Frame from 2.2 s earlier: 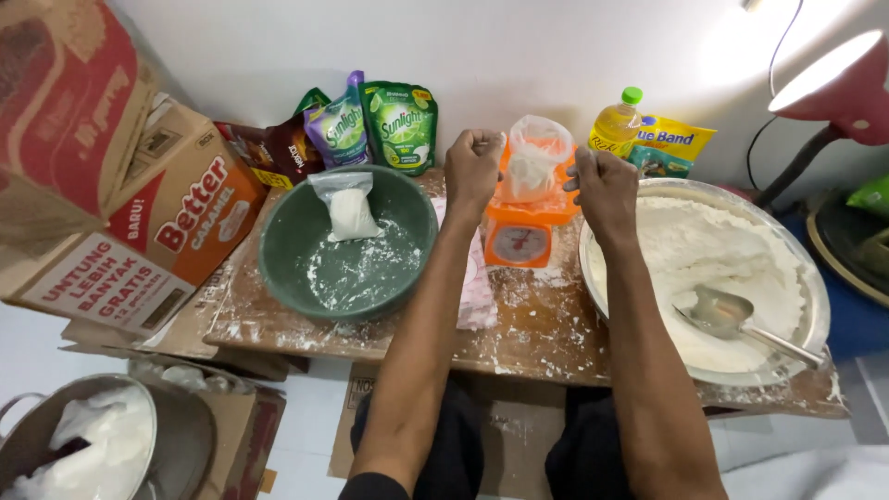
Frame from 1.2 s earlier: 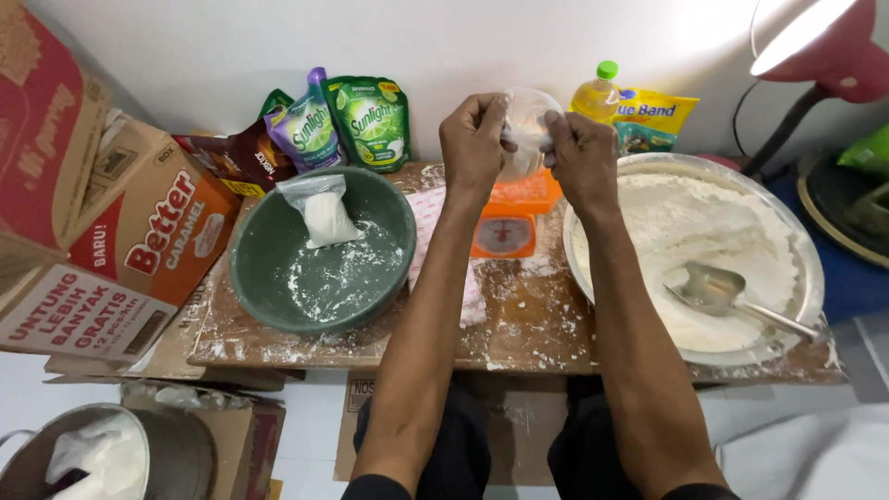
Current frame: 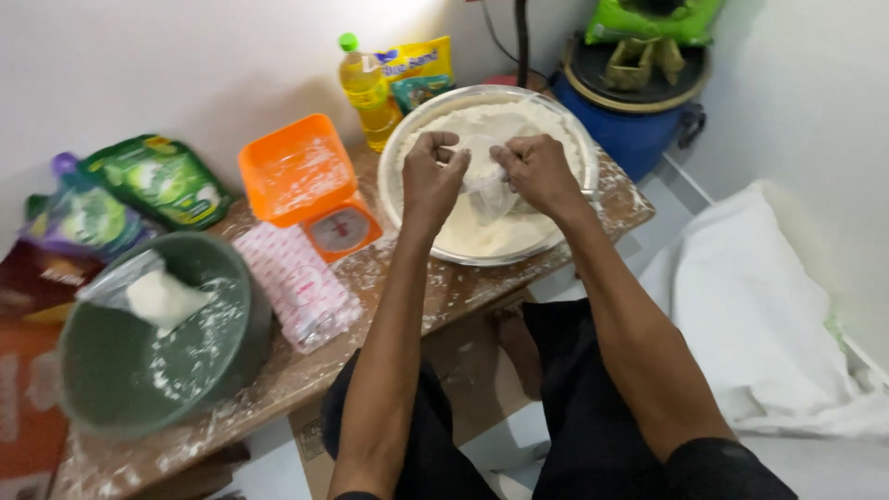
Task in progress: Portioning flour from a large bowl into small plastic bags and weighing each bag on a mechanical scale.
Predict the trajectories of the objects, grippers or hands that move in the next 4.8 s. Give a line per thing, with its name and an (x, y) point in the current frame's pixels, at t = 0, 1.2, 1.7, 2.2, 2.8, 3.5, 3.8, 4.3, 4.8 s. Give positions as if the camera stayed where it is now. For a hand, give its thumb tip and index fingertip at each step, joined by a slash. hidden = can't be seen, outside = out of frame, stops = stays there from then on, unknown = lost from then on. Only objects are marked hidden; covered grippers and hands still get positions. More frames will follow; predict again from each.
small open clear plastic bag of flour: (488, 192) (482, 182) (483, 188) (483, 190) (507, 192) (492, 187) (485, 185) (495, 202) (503, 199)
metal flour scoop: (585, 192) (533, 195) (527, 216) (547, 190) (578, 184) (520, 174) (521, 167) (540, 197) (536, 195)
left hand: (465, 151)/(455, 143) (470, 147)/(476, 151) (474, 153)/(476, 155) (477, 153)/(478, 156) (499, 160)/(500, 170) (478, 166)/(480, 169) (474, 167)/(476, 170) (480, 190)/(475, 171) (488, 196)/(479, 180)
right hand: (497, 151)/(502, 179) (566, 185)/(566, 196) (563, 212)/(566, 215) (582, 199)/(593, 202) (618, 204)/(638, 191) (531, 158)/(544, 166) (538, 167)/(555, 176) (567, 195)/(574, 194) (544, 172)/(559, 178)

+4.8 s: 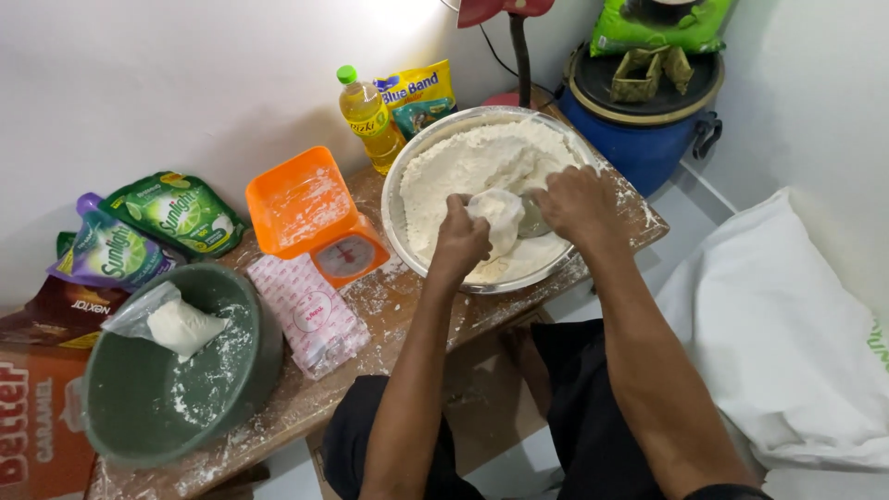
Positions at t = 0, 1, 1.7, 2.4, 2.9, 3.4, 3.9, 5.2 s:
small open clear plastic bag of flour: (496, 221) (480, 204) (435, 193) (275, 175) (278, 174) (269, 185) stops
left hand: (481, 219)/(472, 202) (446, 181)/(442, 176) (381, 171)/(381, 170) (175, 158)/(175, 148) (205, 174)/(206, 169) (174, 188)/(182, 187) (190, 275)/(200, 276) (242, 291)/(252, 291)
right hand: (537, 193)/(554, 197) (491, 180)/(502, 200) (440, 165)/(452, 190) (244, 138)/(265, 162) (258, 152)/(274, 171) (253, 160)/(280, 162) (300, 217)/(318, 219) (320, 252)/(329, 260)

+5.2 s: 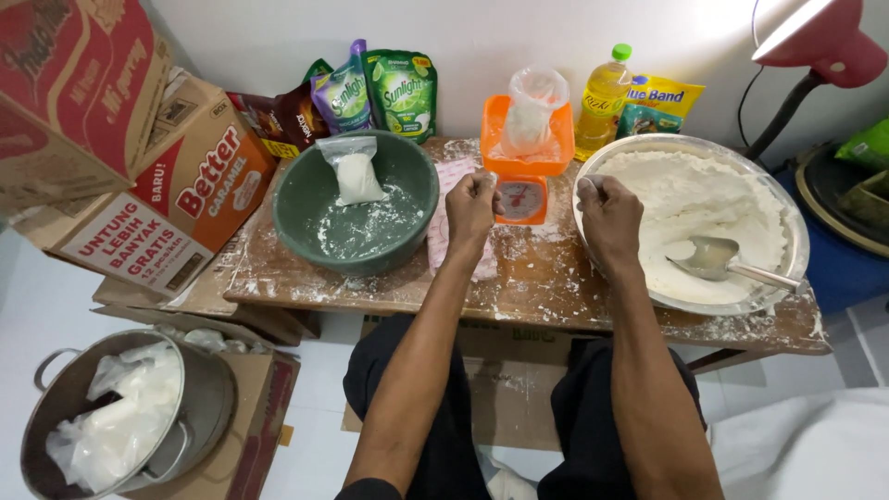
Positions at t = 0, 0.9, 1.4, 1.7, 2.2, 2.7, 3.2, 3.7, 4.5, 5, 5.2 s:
small open clear plastic bag of flour: (532, 110) (532, 110) (540, 102) (542, 96) (582, 88) (648, 157) (701, 233) (722, 239) (687, 234) (691, 241) (686, 242)
metal flour scoop: (720, 260) (720, 260) (720, 260) (720, 260) (720, 260) (720, 260) (720, 260) (764, 247) (744, 258) (808, 257) (763, 244)
left hand: (490, 177)/(495, 182) (516, 73)/(512, 75) (523, 74)/(530, 84) (527, 67)/(534, 72) (566, 51)/(575, 58) (650, 111)/(644, 124) (724, 192)/(721, 192) (763, 198)/(757, 205) (719, 198)/(715, 204) (724, 202)/(716, 212) (712, 201)/(708, 208)
right hand: (582, 182)/(577, 194) (577, 78)/(568, 105) (557, 90)/(554, 105) (557, 85)/(553, 95) (607, 73)/(599, 90) (695, 140)/(683, 167) (755, 212)/(742, 233) (803, 239)/(791, 252) (789, 281)/(792, 284) (855, 290)/(874, 284) (812, 273)/(814, 263)

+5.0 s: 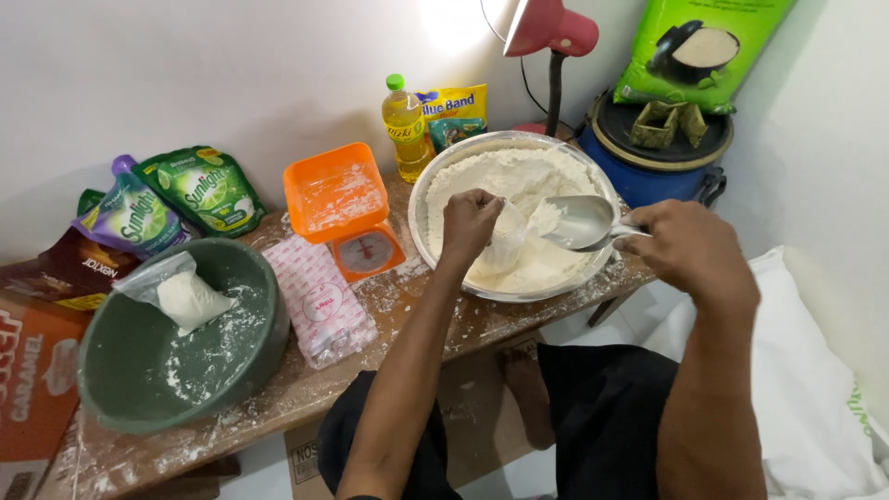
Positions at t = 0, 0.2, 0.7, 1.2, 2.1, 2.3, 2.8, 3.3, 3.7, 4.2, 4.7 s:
small open clear plastic bag of flour: (504, 239) (502, 241) (500, 238) (500, 245) (488, 245) (487, 233) (450, 207) (338, 169) (303, 185) (297, 186) (303, 189)
metal flour scoop: (583, 224) (549, 227) (524, 217) (564, 210) (537, 245) stops
left hand: (501, 203)/(500, 214) (492, 205)/(495, 211) (485, 205)/(490, 211) (482, 207)/(487, 208) (465, 226)/(459, 217) (459, 210)/(453, 206) (413, 185)/(409, 180) (269, 145)/(263, 132) (245, 165)/(242, 158) (236, 165)/(239, 166) (238, 227)/(247, 227)
right hand: (620, 245)/(633, 231) (586, 242)/(586, 231) (558, 219)/(550, 225) (616, 217)/(612, 228) (503, 225)/(508, 236) (498, 219)/(506, 230) (464, 180)/(468, 202) (341, 133)/(347, 147) (308, 156)/(310, 166) (293, 165)/(316, 177) (328, 184)/(340, 185)

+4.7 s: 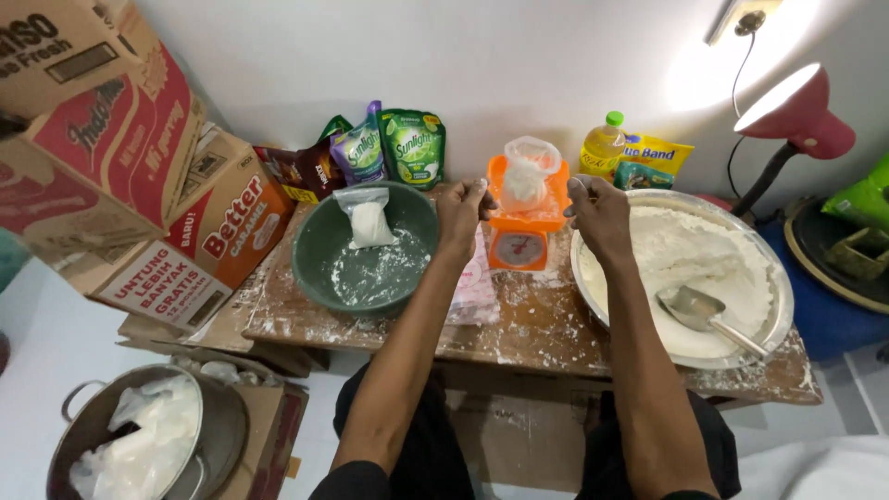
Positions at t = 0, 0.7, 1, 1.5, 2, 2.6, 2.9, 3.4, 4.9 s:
small open clear plastic bag of flour: (526, 174) (526, 174) (526, 174) (526, 174) (526, 174) (526, 170) (527, 167) (526, 167) (657, 255)
left hand: (481, 184)/(485, 187) (473, 221)/(478, 223) (466, 231)/(473, 233) (464, 238)/(468, 240) (481, 201)/(484, 203) (518, 146)/(496, 139) (521, 142)/(512, 147) (514, 137)/(514, 150) (664, 223)/(652, 227)
right hand: (574, 181)/(574, 185) (581, 235)/(577, 239) (587, 246)/(580, 252) (581, 252)/(576, 260) (574, 217)/(572, 218) (552, 159)/(551, 184) (545, 151)/(548, 176) (543, 154)/(542, 175) (700, 236)/(687, 259)

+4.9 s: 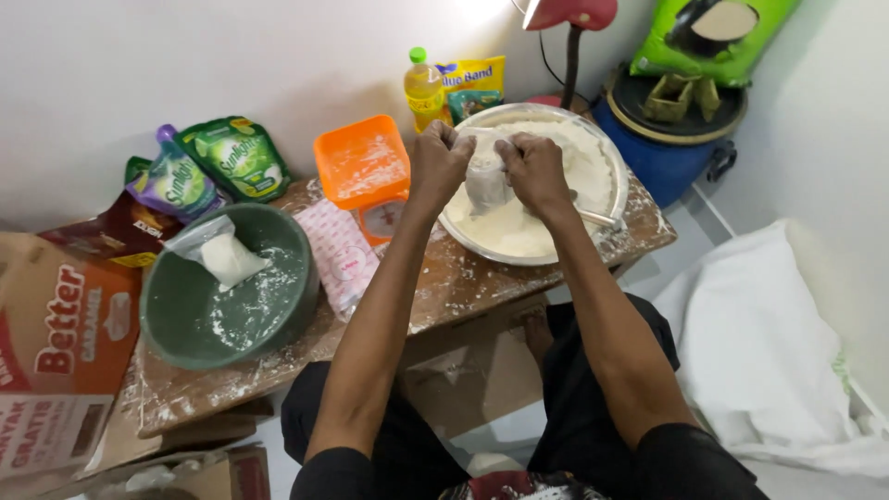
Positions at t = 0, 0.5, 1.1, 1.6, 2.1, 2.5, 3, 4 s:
small open clear plastic bag of flour: (485, 172) (525, 196) (519, 203) (516, 208) (513, 212) (519, 212) (520, 214) (507, 212)
metal flour scoop: (582, 211) (582, 211) (556, 209) (580, 219) (553, 219) (578, 212) (583, 201) (530, 186)
left hand: (469, 141)/(461, 148) (525, 160)/(523, 162) (515, 176)/(514, 179) (512, 180)/(512, 183) (510, 183)/(508, 184) (517, 183)/(514, 185) (519, 178)/(517, 185) (497, 173)/(499, 177)
right hand: (501, 141)/(501, 168) (540, 177)/(544, 199) (584, 216)/(588, 224) (618, 205)/(616, 220) (582, 216)/(582, 224) (610, 224)/(616, 226) (622, 218)/(632, 232) (571, 190)/(572, 189)

